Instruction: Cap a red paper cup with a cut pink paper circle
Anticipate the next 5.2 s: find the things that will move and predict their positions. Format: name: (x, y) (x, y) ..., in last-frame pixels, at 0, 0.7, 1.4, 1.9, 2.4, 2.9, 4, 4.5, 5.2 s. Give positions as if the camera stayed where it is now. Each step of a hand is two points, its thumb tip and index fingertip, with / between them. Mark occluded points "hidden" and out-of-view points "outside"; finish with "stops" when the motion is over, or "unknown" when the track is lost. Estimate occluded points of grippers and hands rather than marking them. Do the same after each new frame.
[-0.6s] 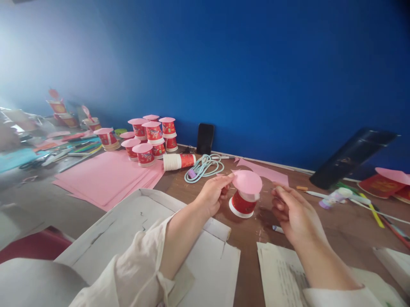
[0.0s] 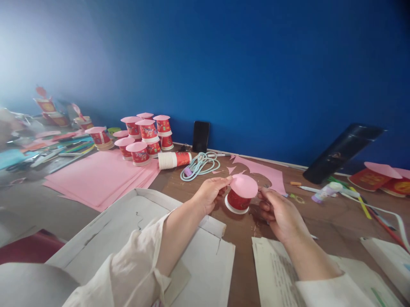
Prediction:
left hand: (236, 175)/(224, 186) (237, 177)/(224, 187) (237, 178)/(226, 187) (237, 180)/(226, 188) (238, 180)/(227, 188) (234, 176)/(227, 188) (248, 192)/(244, 170) (242, 189)/(243, 171) (239, 188)/(243, 171)
right hand: (260, 187)/(259, 191) (258, 183)/(260, 194) (252, 186)/(256, 195) (252, 186)/(254, 194) (251, 187)/(256, 197) (252, 186)/(256, 197) (254, 188)/(251, 168) (253, 190)/(253, 170) (244, 191)/(250, 170)

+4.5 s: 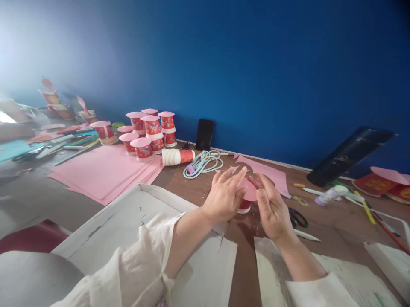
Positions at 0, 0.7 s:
right hand: (258, 191)/(258, 170) (248, 191)/(255, 170)

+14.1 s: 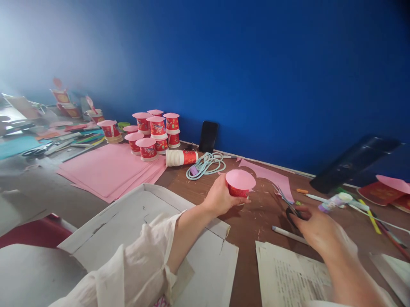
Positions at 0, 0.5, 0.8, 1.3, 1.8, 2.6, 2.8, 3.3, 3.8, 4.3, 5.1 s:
red paper cup: (238, 190) (245, 205) (243, 207) (243, 209) stops
pink paper circle: (241, 179) (249, 195) stops
left hand: (252, 201)/(236, 174) (253, 224)/(242, 179) (241, 225)/(234, 182) (251, 196)/(237, 175) (251, 199)/(238, 179) (254, 193)/(247, 169) (255, 198)/(254, 179) (253, 197)/(254, 184) (249, 195)/(251, 183) (246, 187)/(239, 171) (252, 199)/(242, 176)

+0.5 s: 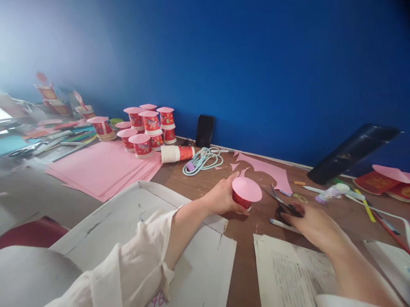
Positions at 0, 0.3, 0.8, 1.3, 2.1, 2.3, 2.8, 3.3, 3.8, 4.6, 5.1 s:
red paper cup: (242, 200) (240, 201) (241, 203) (241, 203) (241, 203) (241, 203) (241, 203) (241, 203) (241, 203) (240, 205) (239, 217)
pink paper circle: (247, 189) (247, 189) (247, 188) (247, 188) (248, 188) (248, 189) (247, 190) (247, 190) (248, 190) (246, 188) (250, 201)
left hand: (251, 218)/(240, 173) (239, 220)/(232, 176) (248, 190)/(234, 169) (249, 193)/(236, 173) (251, 187)/(244, 163) (253, 192)/(251, 173) (250, 191)/(252, 178) (246, 189)/(249, 176) (244, 181)/(237, 165) (249, 194)/(240, 171) (256, 214)/(239, 163)

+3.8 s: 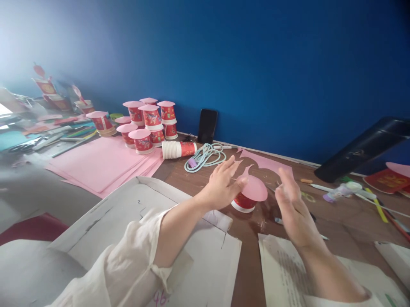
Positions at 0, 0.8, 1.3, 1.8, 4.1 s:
red paper cup: (245, 202) (245, 204) (244, 218) (245, 225) (225, 172)
pink paper circle: (253, 188) (251, 186) (256, 201) (253, 207) (229, 158)
left hand: (249, 179)/(241, 162) (255, 192)/(244, 168) (263, 214)/(244, 160) (254, 234)/(244, 163) (240, 176)/(223, 159)
right hand: (275, 187)/(281, 168) (256, 189)/(264, 171) (268, 195)/(279, 171) (275, 192)/(271, 178) (274, 198)/(267, 195)

